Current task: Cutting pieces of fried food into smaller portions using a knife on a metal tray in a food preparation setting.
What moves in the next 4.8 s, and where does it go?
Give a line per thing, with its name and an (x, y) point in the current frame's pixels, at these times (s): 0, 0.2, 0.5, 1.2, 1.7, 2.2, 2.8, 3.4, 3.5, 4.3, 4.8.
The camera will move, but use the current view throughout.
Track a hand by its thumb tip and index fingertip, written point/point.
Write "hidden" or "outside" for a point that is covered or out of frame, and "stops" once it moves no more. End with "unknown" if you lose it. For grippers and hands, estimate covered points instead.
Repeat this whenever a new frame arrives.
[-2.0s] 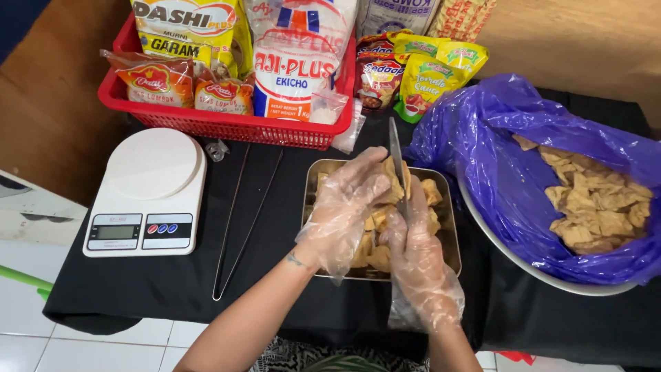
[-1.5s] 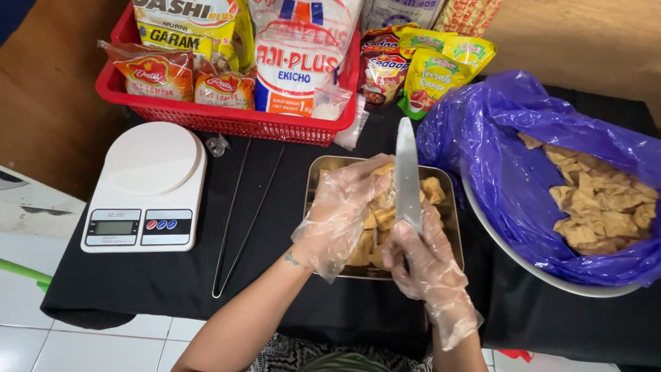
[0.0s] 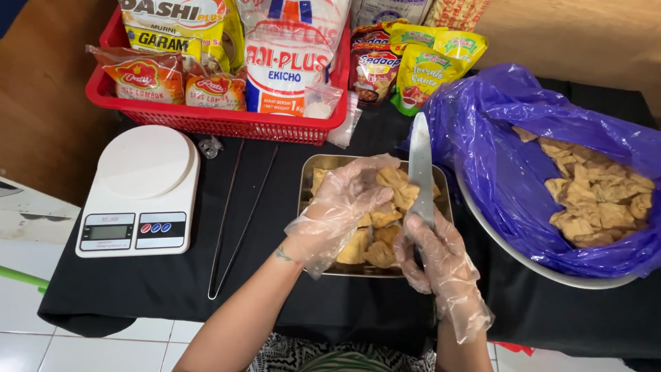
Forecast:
kitchen knife with black handle: (420, 191) (441, 189) (494, 174) (443, 220) (430, 196) (589, 170) (560, 160) (523, 147) (489, 140) (495, 125) (458, 93)
fried tofu piece: (398, 187) (406, 195) (446, 194) (433, 230) (439, 235) stops
fried tofu piece: hidden hidden hidden hidden hidden hidden hidden (476, 180) (434, 177) (360, 158) (363, 156)
left hand: (402, 194)/(396, 157) (405, 209)/(399, 170) (379, 164)/(379, 148) (323, 140)/(328, 132) (326, 142)/(331, 135) (322, 139)/(326, 167) (330, 142)/(338, 161) (365, 180)/(382, 148) (394, 195)/(397, 159) (368, 157)/(381, 163) (344, 165)/(356, 158)
right hand: (412, 215)/(402, 234) (418, 213)/(417, 233) (452, 203)/(456, 214) (442, 231)/(447, 225) (433, 225)/(442, 202) (587, 204)/(587, 189) (631, 197)/(638, 186) (479, 187)/(492, 169) (429, 181)/(448, 165) (442, 117)/(443, 95) (400, 175)/(399, 177)

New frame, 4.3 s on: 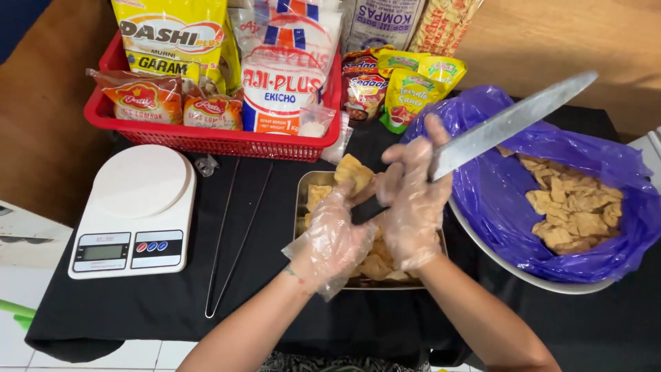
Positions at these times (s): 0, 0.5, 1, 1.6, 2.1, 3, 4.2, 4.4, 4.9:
kitchen knife with black handle: (475, 143) (441, 114) (391, 214) (376, 232) (394, 215) (408, 195) (367, 207) (361, 229) (371, 227)
fried tofu piece: (353, 174) (355, 171) (348, 169) (346, 175) (376, 197) (378, 205) (372, 211) (371, 207) (367, 199)
left hand: (361, 172)/(372, 178) (337, 180)/(349, 173) (343, 167)/(353, 145) (336, 166)/(355, 155) (373, 196)/(381, 180) (374, 198)/(386, 190) (370, 196)/(380, 192) (363, 190)/(375, 184) (376, 197)/(369, 163)
right hand: (428, 136)/(428, 116) (391, 189)/(391, 191) (400, 259)/(394, 244) (395, 274)/(374, 266) (394, 255)/(383, 254) (386, 250)/(423, 214) (365, 262)/(368, 228) (370, 271)/(361, 271) (377, 278)/(379, 244)

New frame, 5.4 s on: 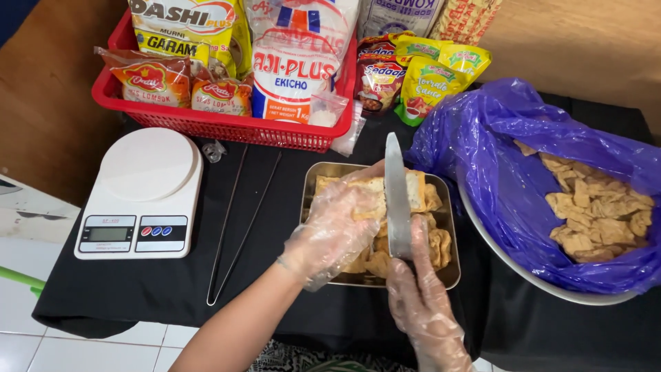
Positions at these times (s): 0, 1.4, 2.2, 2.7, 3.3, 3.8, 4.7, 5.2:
kitchen knife with black handle: (399, 219) (456, 214) (477, 212) (486, 213) (491, 213) (603, 182) (561, 215) (557, 219)
fried tofu piece: (390, 195) (378, 181) (371, 175) (358, 193) (360, 195) hidden hidden hidden
left hand: (378, 199)/(396, 164) (350, 172)/(375, 148) (368, 181)/(367, 145) (357, 197)/(369, 182) (328, 203)/(338, 194) (377, 187)/(375, 195) (375, 182)/(375, 185) (374, 186)/(377, 176)
right hand: (395, 265)/(411, 230) (451, 256)/(476, 213) (467, 255)/(498, 215) (473, 255)/(508, 215) (478, 255)/(514, 217) (571, 215)/(604, 223) (561, 247)/(577, 250) (559, 246)/(575, 243)

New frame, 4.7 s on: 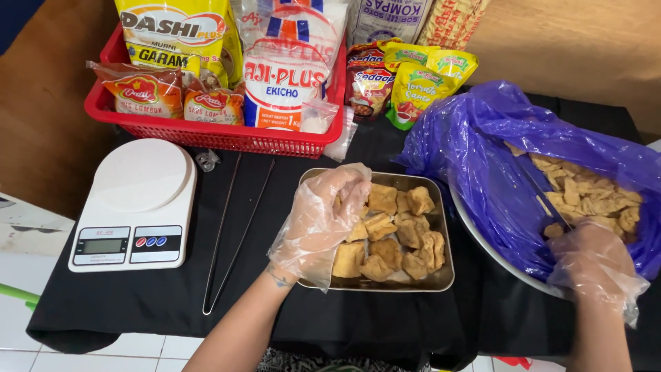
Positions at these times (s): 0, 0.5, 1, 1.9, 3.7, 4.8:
kitchen knife with black handle: (553, 212) (548, 215) (546, 214) (545, 212) (391, 219) (392, 190)
fried tofu piece: hidden hidden hidden hidden (353, 175) (377, 202)
left hand: (366, 184)/(367, 187) (365, 188)/(368, 178) (367, 187)/(366, 188) (354, 190)/(365, 179) (347, 172)/(349, 148) (380, 207)/(391, 176)
right hand: (553, 243)/(569, 245) (551, 242)/(567, 239) (558, 244)/(565, 233) (576, 255)/(555, 234) (388, 269)/(408, 220) (374, 242)/(385, 205)

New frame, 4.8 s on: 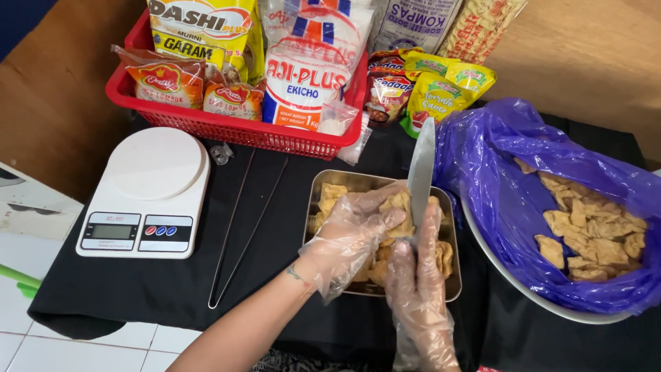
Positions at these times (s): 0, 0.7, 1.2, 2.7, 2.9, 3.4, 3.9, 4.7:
kitchen knife with black handle: (418, 202) (387, 224) (409, 228) (496, 228) (516, 230) (585, 226) (554, 234) (483, 173)
fried tofu piece: (399, 212) (394, 205) (374, 204) hidden (341, 210) hidden hidden hidden
fried tofu piece: (549, 251) (549, 251) (549, 251) (549, 251) (549, 251) (549, 251) (554, 245) (417, 203)
left hand: (403, 217)/(414, 187) (381, 193)/(401, 170) (368, 191)/(391, 162) (363, 221)/(383, 220) (345, 262)/(366, 263) (381, 229)/(393, 229) (377, 186)/(341, 215) (400, 217)/(403, 171)
right hand: (396, 252)/(410, 215) (382, 267)/(399, 236) (401, 275)/(428, 230) (476, 268)/(520, 232) (496, 272)/(541, 236) (561, 246)/(584, 240) (544, 241)/(558, 257) (445, 230)/(439, 193)

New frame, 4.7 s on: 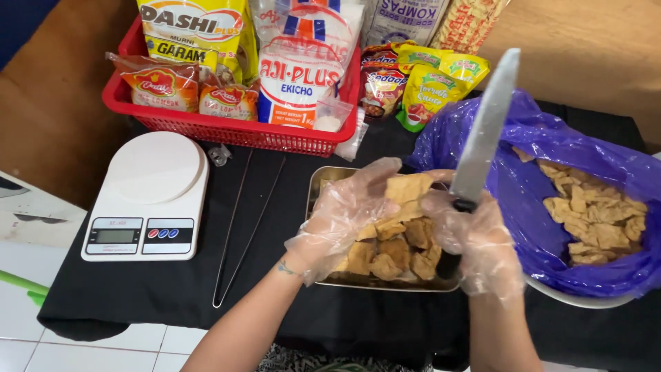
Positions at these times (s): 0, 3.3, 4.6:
kitchen knife with black handle: (476, 160) (388, 210) (387, 203)
fried tofu piece: (409, 192) (376, 186) (379, 194)
left hand: (395, 208)/(397, 163) (367, 178)/(399, 163) (375, 187)/(387, 173)
right hand: (440, 219)/(433, 183) (386, 249)/(410, 205) (381, 239)/(401, 198)

